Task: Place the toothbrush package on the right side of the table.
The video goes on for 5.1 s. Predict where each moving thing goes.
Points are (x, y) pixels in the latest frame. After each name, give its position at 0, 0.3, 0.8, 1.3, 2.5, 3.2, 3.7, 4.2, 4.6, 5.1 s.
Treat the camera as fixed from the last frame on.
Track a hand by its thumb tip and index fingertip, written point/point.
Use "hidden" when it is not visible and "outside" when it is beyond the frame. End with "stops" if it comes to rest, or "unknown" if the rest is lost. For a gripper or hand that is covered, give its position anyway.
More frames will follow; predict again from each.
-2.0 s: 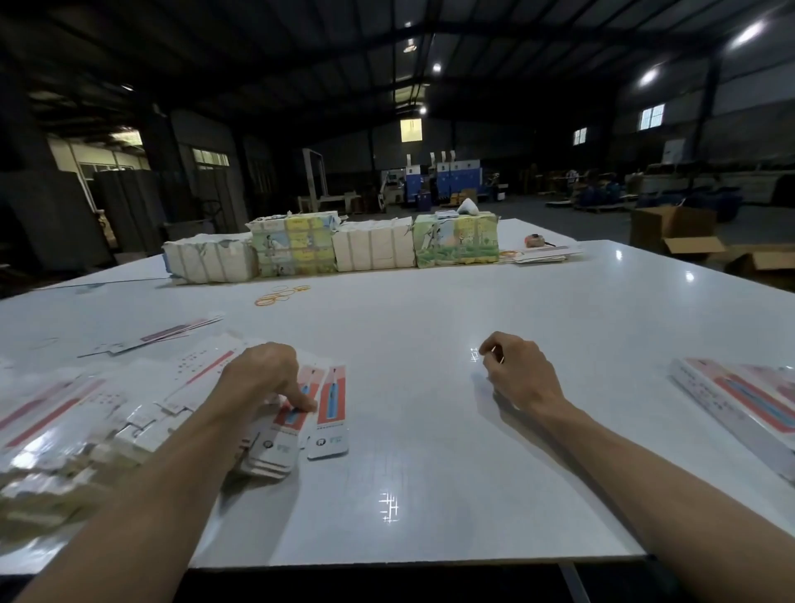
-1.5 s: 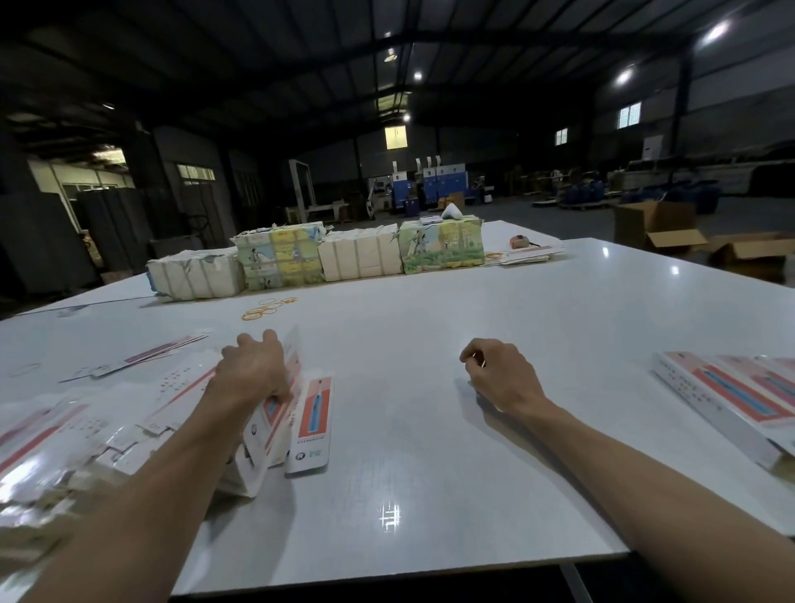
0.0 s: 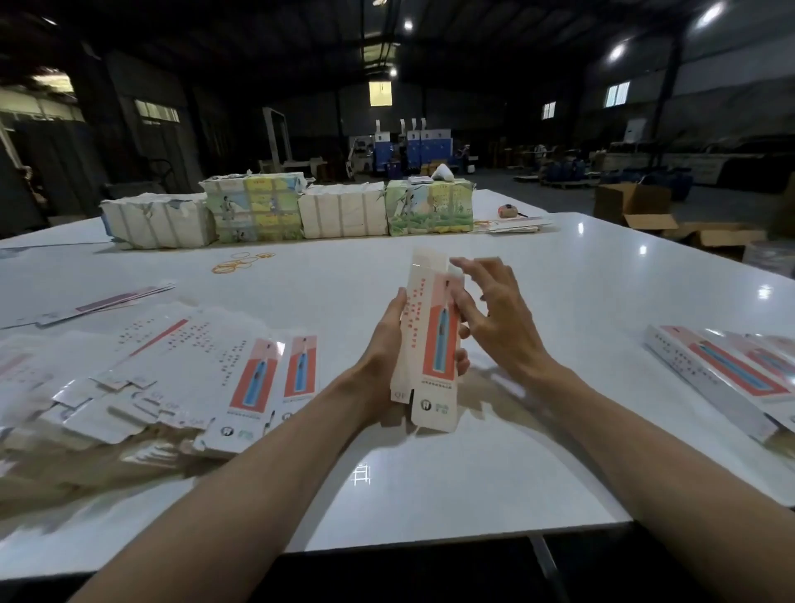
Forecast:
white and red toothbrush package: (431, 344) (420, 350) (431, 355) (427, 352) (426, 351) (428, 364) (429, 366) (427, 370) (418, 369) (435, 355)
left hand: (410, 290)/(454, 313) (410, 289)/(452, 324) (418, 284)/(466, 325) (432, 278)/(461, 331) (468, 330)/(418, 261) (470, 346)/(438, 287) (471, 348)/(438, 282) (468, 349)/(437, 280) (458, 344)/(427, 282) (426, 286)/(406, 280)
right hand: (454, 290)/(455, 265) (438, 290)/(434, 272) (452, 277)/(453, 285) (461, 269)/(456, 284) (437, 284)/(435, 264) (460, 285)/(453, 278) (460, 275)/(455, 277) (467, 283)/(454, 282) (452, 286)/(446, 288) (431, 299)/(428, 291)

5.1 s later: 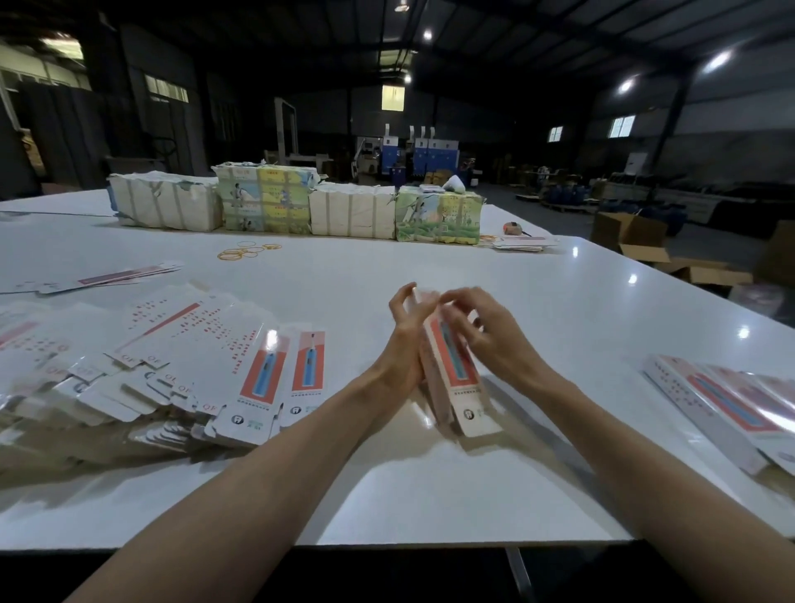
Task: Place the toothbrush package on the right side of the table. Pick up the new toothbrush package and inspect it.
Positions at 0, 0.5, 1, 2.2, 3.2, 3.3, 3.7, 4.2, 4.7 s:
white and red toothbrush package: (453, 363) (583, 373) (712, 411) (693, 397) stops
white and red toothbrush package: (255, 380) (255, 380) (255, 380) (245, 383) (425, 348) (431, 358) (431, 357) (430, 361) (442, 356)
left hand: (444, 294)/(422, 286) (475, 318)/(485, 324) (488, 354)/(499, 352) (278, 369)/(233, 339) (426, 289)/(449, 314) (410, 289)/(454, 321) (417, 291)/(457, 324) (425, 290)/(467, 337) (454, 289)/(473, 339)
right hand: (446, 308)/(442, 299) (554, 379)/(570, 349) (673, 396)/(674, 365) (489, 336)/(479, 345) (492, 318)/(482, 313) (492, 315)/(484, 306) (453, 295)/(450, 275) (453, 292)/(448, 290) (475, 280)/(460, 286)

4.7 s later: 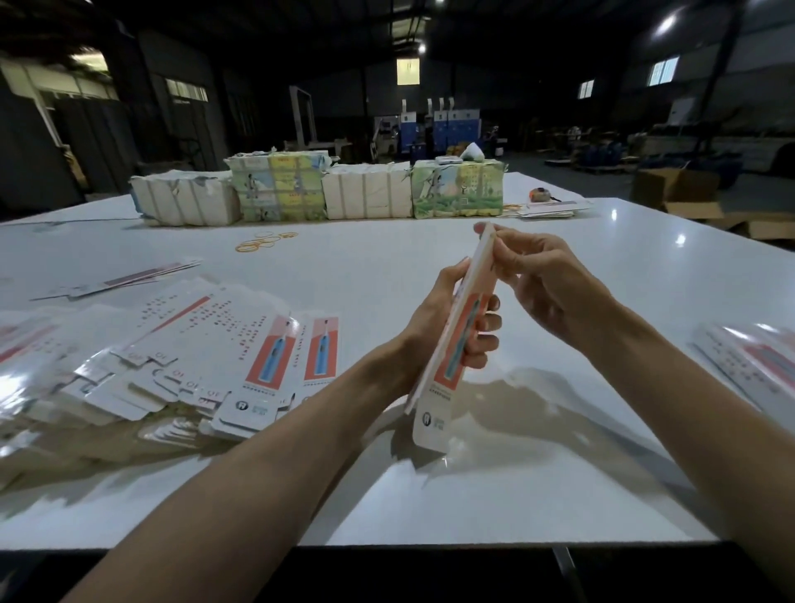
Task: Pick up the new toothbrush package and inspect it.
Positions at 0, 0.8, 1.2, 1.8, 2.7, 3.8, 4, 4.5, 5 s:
white and red toothbrush package: (456, 338) (440, 331) (439, 344) (452, 353) (450, 358) (441, 351) (452, 344) (516, 304) (778, 378)
left hand: (467, 263)/(491, 317) (450, 259)/(440, 234) (483, 308)/(441, 247) (498, 334)/(470, 271) (498, 342)/(474, 257) (482, 310)/(445, 269) (442, 275)/(428, 267) (455, 275)/(457, 284) (485, 330)/(501, 331)
right hand: (491, 252)/(475, 259) (465, 265)/(469, 226) (458, 278)/(457, 252) (496, 268)/(487, 260) (495, 274)/(483, 270) (474, 281)/(467, 267) (460, 288)/(456, 285) (511, 336)/(517, 311) (734, 383)/(733, 338)

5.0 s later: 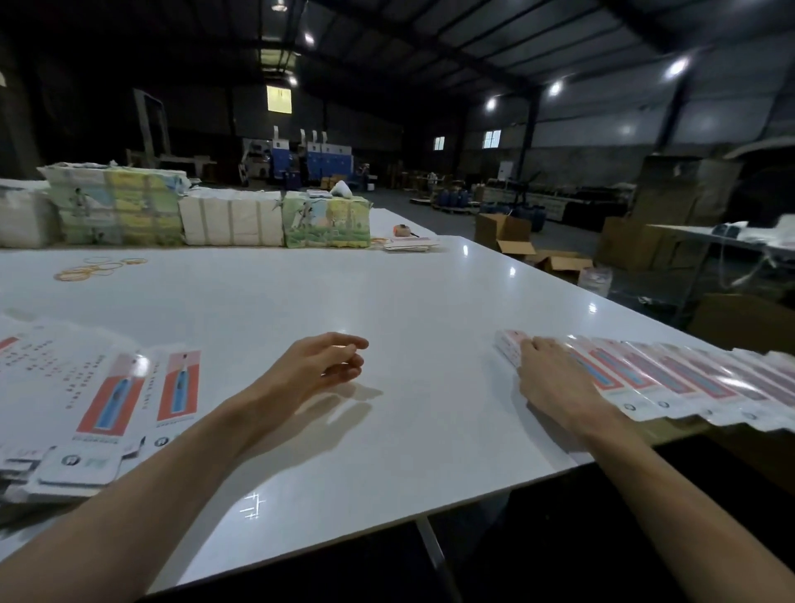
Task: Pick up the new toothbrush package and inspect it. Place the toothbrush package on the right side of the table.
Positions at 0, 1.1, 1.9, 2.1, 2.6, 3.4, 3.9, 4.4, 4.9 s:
white and red toothbrush package: (101, 414) (101, 414) (90, 411) (227, 306) (336, 357) (338, 365) (314, 353) (323, 356) (328, 382)
left hand: (350, 351)/(364, 351) (191, 381)/(168, 335) (141, 340)/(123, 329) (239, 287)/(242, 294) (317, 302)/(360, 325) (338, 302)/(376, 347) (307, 299)/(344, 327) (360, 322)/(319, 275) (369, 356)/(341, 306)
right hand: (526, 375)/(524, 343) (372, 330)/(363, 329) (369, 332)/(356, 334) (364, 329)/(352, 329) (367, 297)/(366, 276) (366, 289)/(355, 299) (336, 302)/(344, 275) (340, 301)/(342, 274) (366, 300)/(356, 295)

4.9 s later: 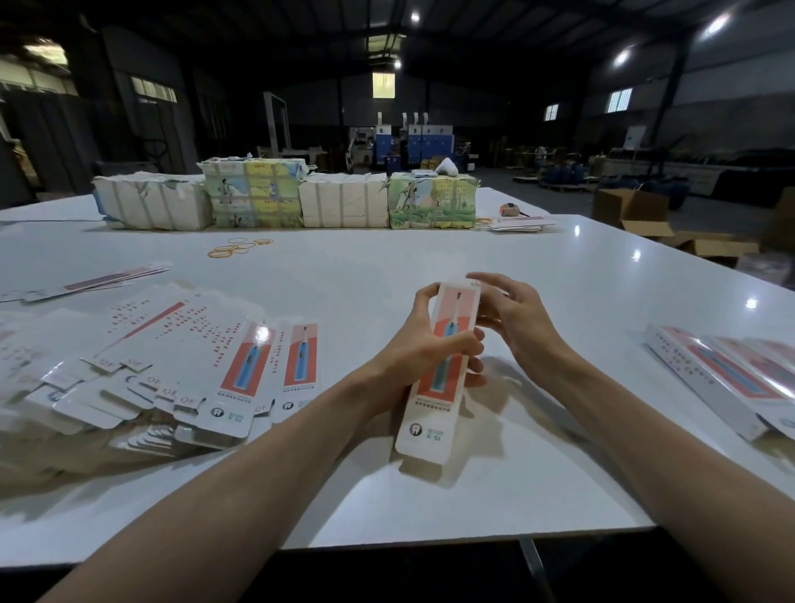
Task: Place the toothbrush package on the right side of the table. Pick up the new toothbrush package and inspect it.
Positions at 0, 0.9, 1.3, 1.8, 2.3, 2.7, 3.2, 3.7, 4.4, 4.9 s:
white and red toothbrush package: (442, 368) (441, 370) (433, 368) (440, 366) (445, 320) (619, 339) (727, 371) (710, 357) stops
white and red toothbrush package: (237, 375) (237, 375) (237, 375) (237, 375) (237, 375) (237, 375) (237, 375) (237, 375) (231, 378) (224, 358)
left hand: (483, 344)/(453, 287) (485, 353)/(455, 275) (473, 345)/(446, 278) (477, 334)/(440, 283) (426, 277)/(421, 276) (479, 339)/(493, 337) (481, 354)/(501, 352) (476, 333)/(482, 356) (289, 344)/(242, 287) (250, 335)/(223, 291)
right hand: (480, 282)/(468, 276) (481, 280)/(472, 280) (470, 289)/(456, 280) (465, 292)/(455, 287) (429, 335)/(435, 298) (585, 346)/(595, 316) (696, 375)/(702, 338) (473, 318)/(473, 316) (482, 312)/(469, 315) (482, 315)/(468, 318)

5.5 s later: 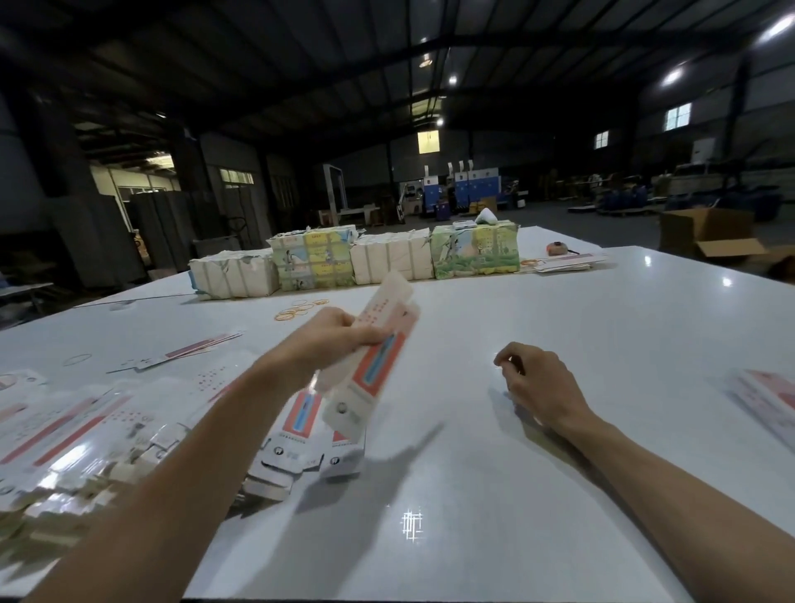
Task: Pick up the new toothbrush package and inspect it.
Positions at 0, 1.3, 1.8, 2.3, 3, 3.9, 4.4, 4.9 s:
white and red toothbrush package: (369, 354) (471, 407) (469, 410) (452, 393) (463, 402) (469, 421) (466, 427) (464, 426)
left hand: (385, 334)/(376, 348) (465, 335)/(514, 379) (463, 335)/(509, 376) (448, 330)/(483, 368) (485, 349)/(460, 320) (510, 397)/(477, 345) (511, 405)/(473, 329) (504, 400)/(470, 334)
right hand: (512, 364)/(497, 365) (501, 326)/(498, 335) (497, 328)/(492, 342) (486, 333)/(483, 317) (476, 339)/(474, 314) (506, 338)/(491, 337) (502, 339)/(496, 341) (499, 338)/(488, 335)

